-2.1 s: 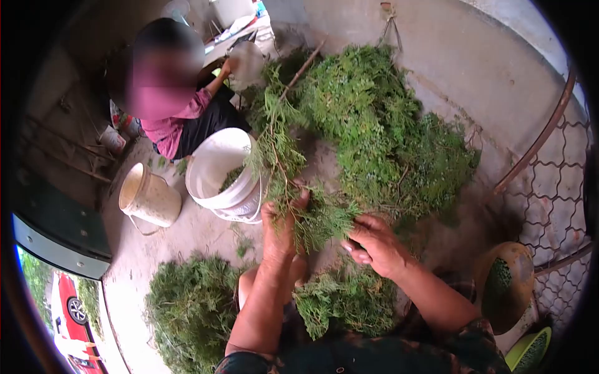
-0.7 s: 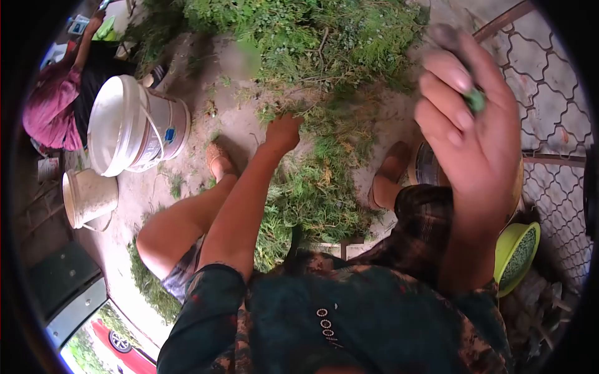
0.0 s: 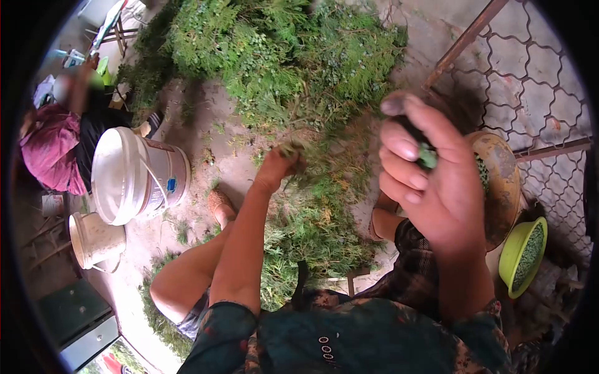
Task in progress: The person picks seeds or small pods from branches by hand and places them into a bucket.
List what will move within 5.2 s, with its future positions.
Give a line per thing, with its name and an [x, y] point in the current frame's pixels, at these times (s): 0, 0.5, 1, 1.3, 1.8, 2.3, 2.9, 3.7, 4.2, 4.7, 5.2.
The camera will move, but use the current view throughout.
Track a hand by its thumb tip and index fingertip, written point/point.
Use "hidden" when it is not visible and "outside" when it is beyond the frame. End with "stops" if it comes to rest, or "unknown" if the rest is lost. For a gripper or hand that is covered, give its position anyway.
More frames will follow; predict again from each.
cypress sprig with a thin crooked stem: [311, 157] [209, 115] [168, 134] [162, 138] [153, 138] [173, 146] [170, 141] [130, 160] [124, 168] [128, 167] [149, 153]
handful of green seed pods: [426, 156] [363, 173] [295, 192] [259, 203] [227, 198] [233, 185] hidden hidden hidden hidden hidden
left hand: [299, 158]/[301, 152] [193, 90]/[204, 71] [186, 130]/[187, 129] [159, 132]/[157, 127] [163, 136]/[159, 151] [184, 141]/[193, 142] [189, 150]/[187, 145] [153, 175]/[151, 171] [142, 193]/[147, 191] [141, 184]/[149, 185] [158, 167]/[162, 159]
right hand: [421, 101]/[396, 107] [277, 147]/[282, 135] [235, 170]/[237, 158] [228, 171]/[222, 177] [199, 205]/[199, 178] [213, 135]/[207, 158] [196, 136]/[200, 146] [176, 171]/[184, 153] [186, 174]/[182, 160] [160, 165]/[165, 142] [201, 150]/[188, 127]

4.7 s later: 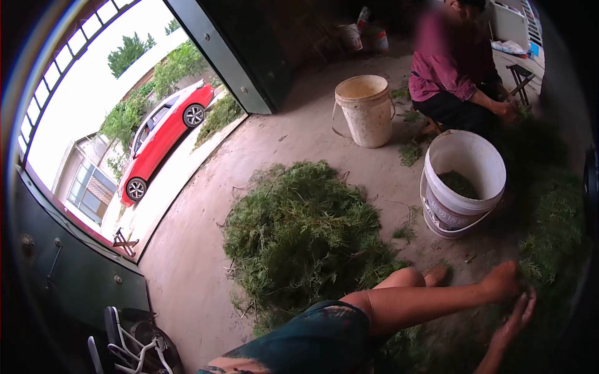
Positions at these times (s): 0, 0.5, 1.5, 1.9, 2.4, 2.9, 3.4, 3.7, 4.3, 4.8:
cypress sprig with a thin crooked stem: [529, 266] [528, 276] [537, 337] [535, 336] [534, 338] [537, 346] [533, 342] [543, 339] [530, 362] [530, 360]
left hand: [519, 283]/[513, 282] [521, 289]/[519, 281] [544, 337]/[542, 334] [545, 328]/[543, 328] [535, 340]/[532, 342] [534, 346]/[536, 346] [529, 339]/[532, 344] [536, 349]/[531, 350] unknown
right hand: [525, 298]/[529, 286] [518, 310]/[530, 294] [523, 360]/[530, 355] unknown

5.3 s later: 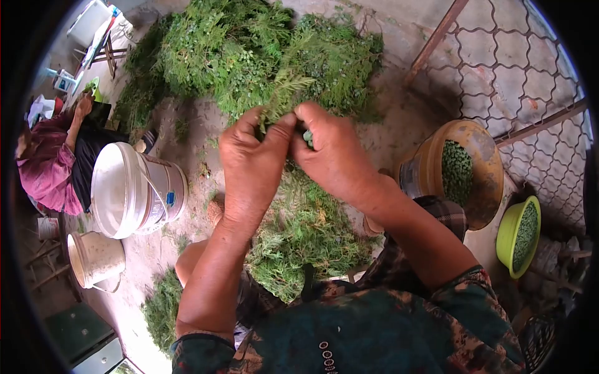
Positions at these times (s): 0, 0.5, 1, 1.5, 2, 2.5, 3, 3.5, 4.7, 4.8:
cypress sprig with a thin crooked stem: [279, 105] [248, 105] [269, 111] [284, 114] [243, 118] [236, 116] [235, 119] [228, 124] [200, 123] [201, 131]
handful of green seed pods: [308, 137] [323, 162] [525, 167] hidden hidden hidden hidden hidden hidden hidden
handful of green seed pods: hidden hidden hidden hidden hidden hidden [302, 110] [275, 138] [272, 144] [271, 145]
left hand: [291, 118]/[290, 121] [245, 111]/[238, 113] [235, 110]/[243, 111] [274, 110]/[259, 123] [261, 120]/[229, 132] [246, 115]/[224, 128] [245, 112]/[232, 125] [239, 109]/[231, 125] [231, 120]/[228, 133] [211, 109]/[210, 124]
right hand: [293, 136]/[299, 121] [314, 147]/[307, 159] [516, 153]/[515, 151] [412, 135]/[407, 135] [284, 129]/[286, 119] [270, 137]/[274, 126] [305, 84]/[291, 98] [263, 143]/[267, 123] [255, 133]/[256, 129] [264, 121]/[259, 122]

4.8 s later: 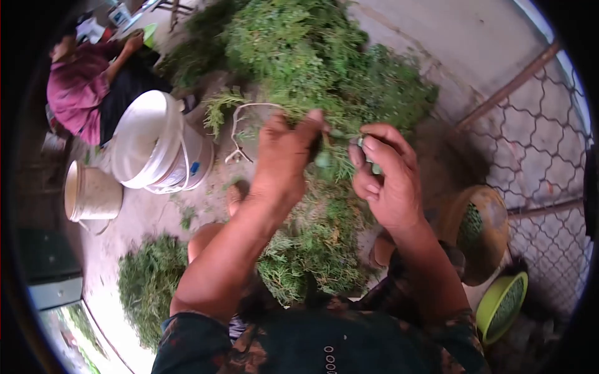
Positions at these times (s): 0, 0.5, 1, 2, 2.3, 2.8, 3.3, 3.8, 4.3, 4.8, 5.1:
cypress sprig with a thin crooked stem: [299, 120] [315, 120] [358, 131] [334, 133] [322, 127] [316, 116] [321, 111] [327, 120] [92, 166] hidden hidden
handful of green seed pods: [371, 161] [379, 168] [372, 165] [358, 160] [387, 170] [371, 161] [396, 166] [422, 171] [448, 177] [467, 181] [444, 192]
left hand: [320, 104]/[310, 117] [324, 108]/[319, 113] [381, 156]/[373, 150] [335, 111]/[336, 120] [307, 100]/[314, 115] [323, 114]/[315, 110] [340, 121]/[336, 105] [340, 127]/[338, 120] [117, 159]/[105, 140] [172, 187]/[171, 189] [268, 147]/[270, 147]
right hand: [374, 139]/[364, 137] [386, 134]/[370, 147] [393, 131]/[381, 134] [347, 162]/[353, 147] [393, 138]/[374, 147] [349, 158]/[354, 148] [357, 151]/[359, 149] [353, 162]/[366, 163] [451, 152]/[444, 165] [479, 151]/[472, 165] [446, 163]/[432, 178]

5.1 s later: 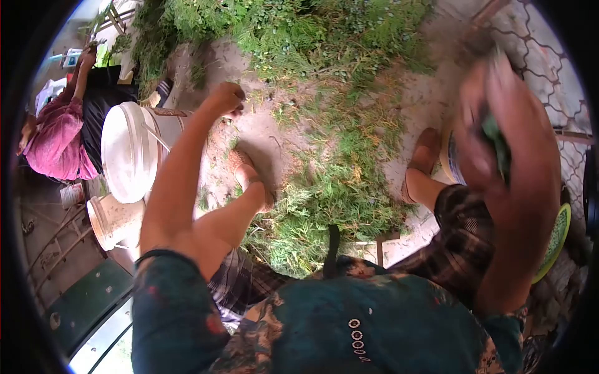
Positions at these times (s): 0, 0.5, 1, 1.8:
left hand: [240, 102]/[245, 100] [231, 121]/[230, 119] [231, 121]/[225, 122] [279, 109]/[276, 106]
right hand: [491, 69]/[464, 105] [390, 176]/[394, 155] [374, 169]/[366, 147] [408, 205]/[388, 183]

